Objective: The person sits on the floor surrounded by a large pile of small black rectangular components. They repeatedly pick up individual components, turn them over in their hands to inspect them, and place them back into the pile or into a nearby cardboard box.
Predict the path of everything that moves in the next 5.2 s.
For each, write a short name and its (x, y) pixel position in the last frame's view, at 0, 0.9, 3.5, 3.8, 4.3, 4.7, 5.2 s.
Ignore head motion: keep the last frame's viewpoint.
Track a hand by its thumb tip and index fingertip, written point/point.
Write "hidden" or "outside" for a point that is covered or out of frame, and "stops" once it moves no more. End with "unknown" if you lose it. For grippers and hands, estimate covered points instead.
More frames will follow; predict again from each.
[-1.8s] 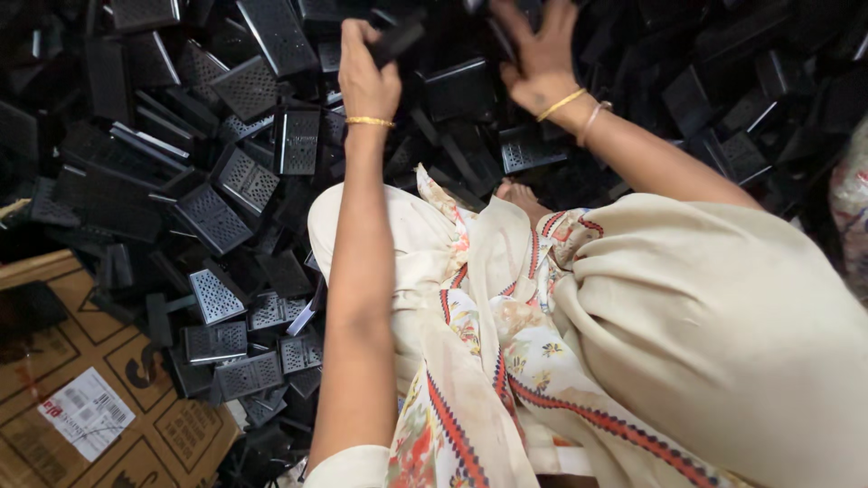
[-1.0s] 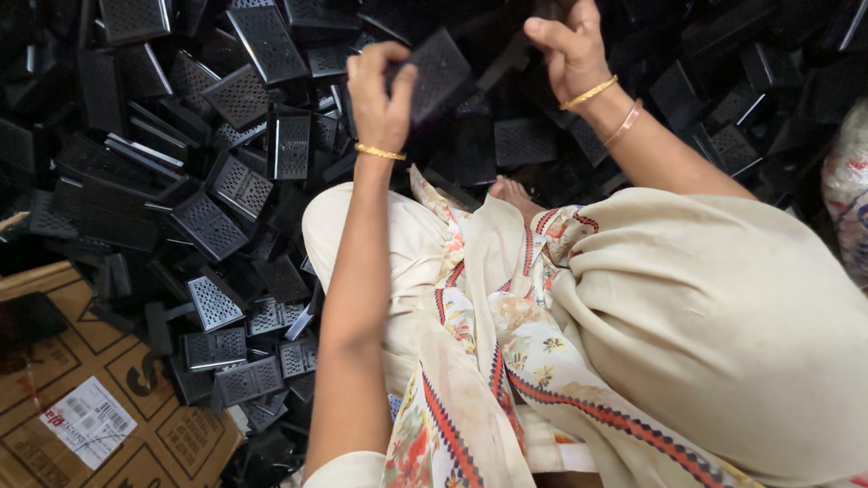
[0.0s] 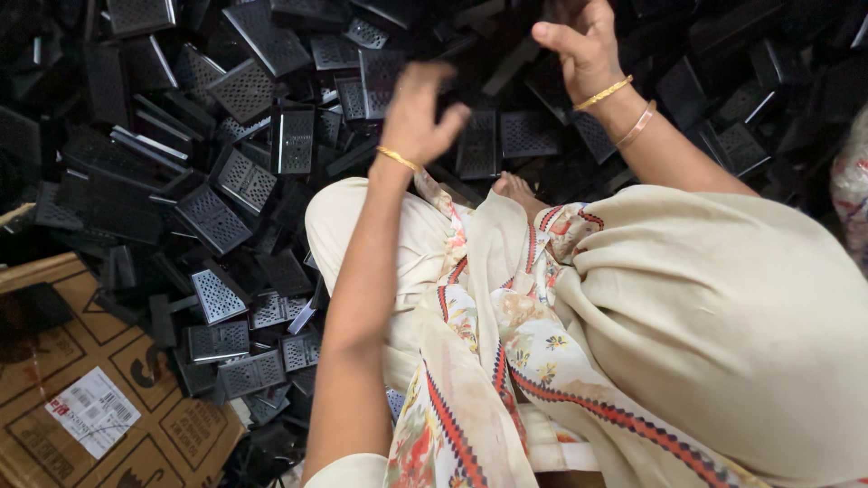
black perforated plastic case half: (458, 84) (476, 68) hidden hidden hidden hidden hidden
black perforated plastic case half: (366, 34) (366, 34) (366, 34) outside outside outside outside
black plastic case half: hidden hidden (460, 43) (480, 45) (491, 37) (494, 55) (492, 85)
left hand: (459, 111)/(441, 67) (484, 115)/(451, 59) (387, 24)/(376, 2) (419, 18)/(397, 5) (382, 14)/outside (360, 4)/(350, 12) (480, 86)/(466, 79)
right hand: (543, 34)/outside (511, 89)/(514, 13) (496, 29)/(479, 13) (510, 77)/(493, 47) (509, 65)/(515, 13) (510, 54)/outside (492, 92)/(476, 42)

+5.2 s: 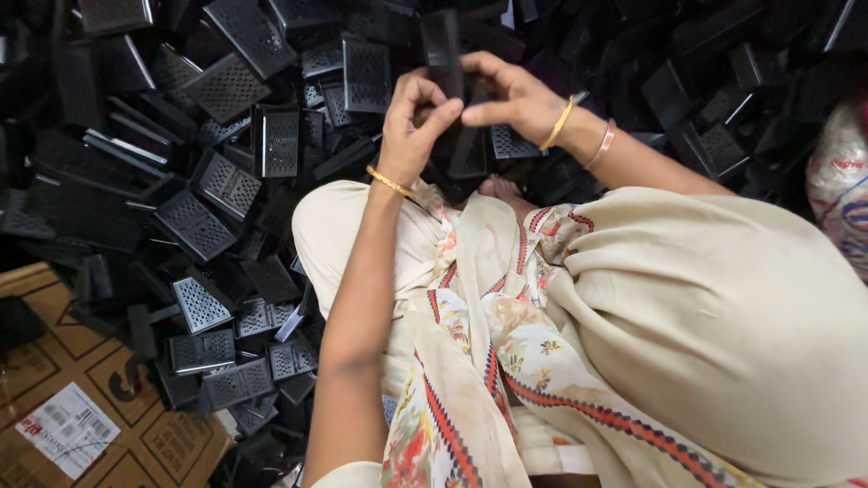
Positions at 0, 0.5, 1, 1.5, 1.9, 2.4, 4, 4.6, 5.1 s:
black perforated plastic case half: (439, 52) (423, 65) (452, 82) (455, 77) (456, 79) (454, 84) hidden hidden hidden
black plastic case half: (468, 108) (458, 102) (468, 76) (472, 69) (474, 73) (470, 76) hidden hidden hidden
left hand: (457, 110)/(443, 102) (446, 111)/(416, 59) (449, 138)/(445, 82) (448, 140)/(441, 84) (450, 143)/(444, 88) (443, 146)/(438, 91) (376, 74)/(359, 56) (272, 101)/(239, 90) (232, 127)/(178, 82)
right hand: (469, 116)/(451, 67) (470, 123)/(453, 48) (481, 98)/(479, 20) (480, 103)/(482, 17) (481, 107)/(480, 24) (476, 111)/(477, 23) (456, 53)/(435, 36) (501, 29)/outside (517, 63)/(531, 42)

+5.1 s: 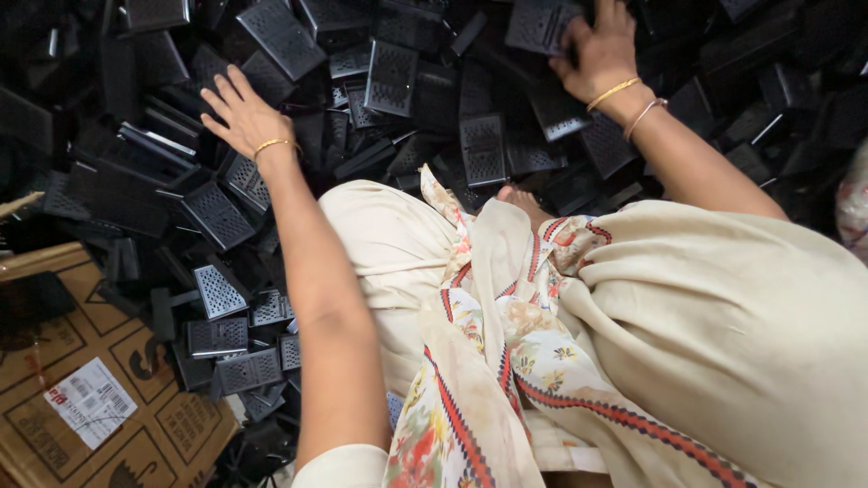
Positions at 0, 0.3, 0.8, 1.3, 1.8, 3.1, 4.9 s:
black perforated plastic case half: (260, 81) (270, 90) (263, 93) (477, 119) (479, 117) (463, 172) hidden
black plastic case half: (541, 24) (508, 45) (492, 77) (495, 139) (490, 105) (471, 163) hidden
left hand: (272, 113)/(227, 68) (281, 114)/(228, 80) (259, 106)/(236, 94) (474, 151)/(456, 85) (478, 161)/(463, 95) (445, 166)/(470, 151) (386, 97)/(381, 85)
right hand: (555, 65)/(571, 45) (521, 80)/(543, 27) (512, 105)/(519, 24) (514, 133)/(486, 73) (495, 147)/(480, 52) (475, 171)/(487, 129) unknown

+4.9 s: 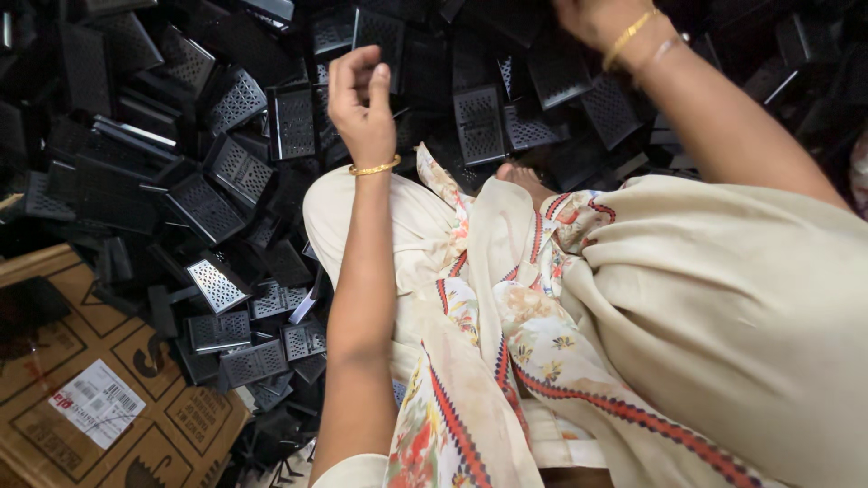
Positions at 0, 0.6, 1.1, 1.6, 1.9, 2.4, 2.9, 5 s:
black plastic case half: hidden hidden (515, 25) (498, 32) (471, 62) (501, 57) (474, 103) hidden
black plastic case half: hidden hidden (420, 65) (420, 73) (433, 40) hidden hidden hidden
black perforated plastic case half: hidden hidden hidden hidden hidden (422, 67) (454, 91) hidden
left hand: (382, 66)/(376, 53) (414, 67)/(412, 54) (430, 119)/(424, 98) (434, 101)/(406, 32) (442, 109)/(422, 42) (451, 100)/(432, 83) (470, 103)/(451, 80) (360, 40)/(341, 17)

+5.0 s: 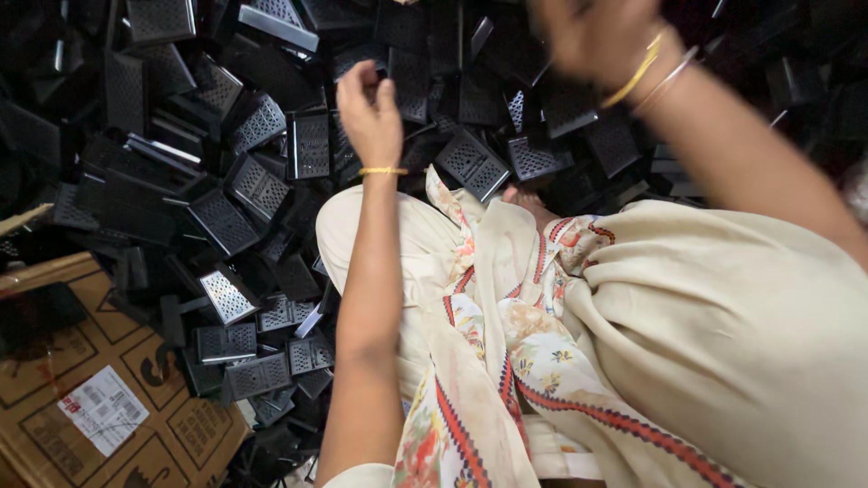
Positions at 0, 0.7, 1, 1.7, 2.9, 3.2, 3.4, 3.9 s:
black plastic case half: hidden (517, 71) (564, 51) (521, 117) (512, 90) (516, 97) (515, 93) (498, 113)
black perforated plastic case half: hidden hidden hidden (244, 109) (405, 75) (487, 101) (469, 101) (480, 116)
left hand: (387, 81)/(371, 61) (426, 113)/(403, 72) (412, 77)/(393, 50) (268, 136)/(239, 118) (413, 88)/(396, 59) (498, 135)/(471, 70) (476, 122)/(451, 69) (498, 134)/(456, 60)
right hand: (511, 50)/(512, 20) (509, 99)/(533, 62) (544, 49)/outside (498, 114)/(494, 82) (496, 118)/(495, 66) (514, 114)/(507, 63) (508, 124)/(510, 57) (501, 156)/(489, 75)

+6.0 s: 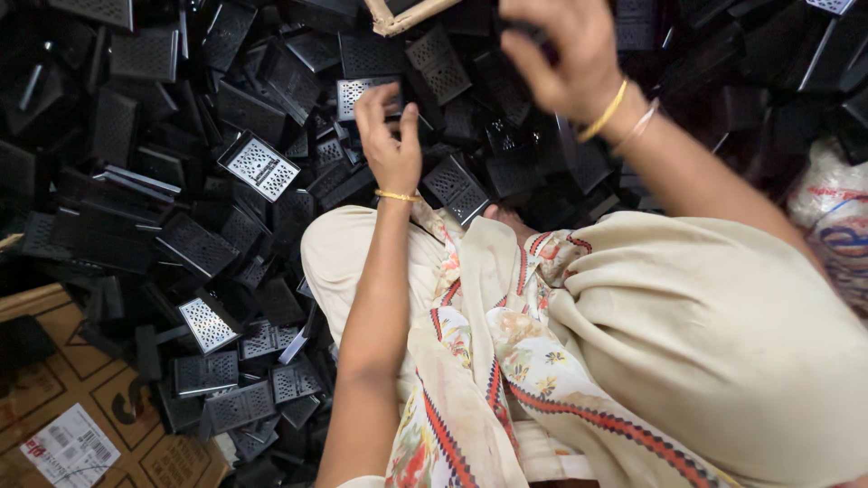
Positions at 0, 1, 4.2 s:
left hand: (412, 106)/(396, 86) (426, 107)/(419, 95) (442, 108)/(412, 74)
right hand: (514, 37)/(520, 6) (488, 155)/(488, 110) unknown

